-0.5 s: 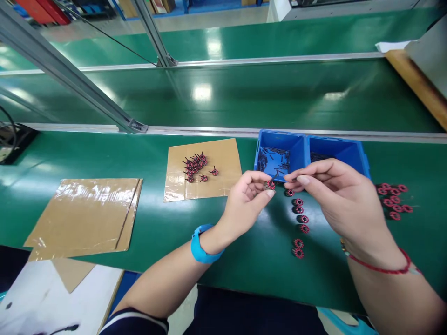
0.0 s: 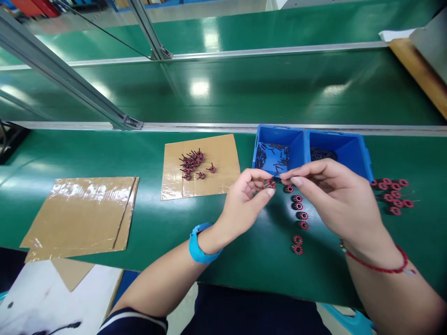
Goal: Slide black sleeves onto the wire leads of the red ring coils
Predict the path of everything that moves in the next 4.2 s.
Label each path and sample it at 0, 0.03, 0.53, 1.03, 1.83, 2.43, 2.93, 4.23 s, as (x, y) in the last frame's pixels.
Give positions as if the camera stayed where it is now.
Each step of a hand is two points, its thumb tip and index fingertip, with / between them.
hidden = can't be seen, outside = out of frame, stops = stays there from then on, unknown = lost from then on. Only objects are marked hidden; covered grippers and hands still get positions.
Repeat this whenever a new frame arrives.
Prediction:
red ring coil with wire leads: (270, 183) (270, 183) (260, 176) hidden hidden hidden hidden hidden
red ring coil with wire leads: (298, 239) (298, 239) (298, 239) (298, 239) (298, 239) (298, 239) (293, 209) (273, 198)
short black sleeve: (277, 179) (277, 179) (255, 170) hidden hidden hidden hidden hidden
short black sleeve: hidden hidden hidden hidden (315, 156) (325, 162) (309, 185) (283, 195)
left hand: (276, 189)/(270, 179) (276, 189)/(270, 179) (262, 181)/(260, 175) (209, 177)/(208, 174) (222, 183)/(221, 172) (285, 249)/(296, 233) (301, 220)/(297, 209) (283, 205)/(275, 196)
right hand: (293, 178)/(289, 176) (292, 178)/(288, 175) (311, 163)/(306, 161) (314, 162)/(312, 164) (325, 156)/(319, 157) (335, 161)/(333, 162) (318, 181)/(320, 183) (286, 197)/(285, 197)

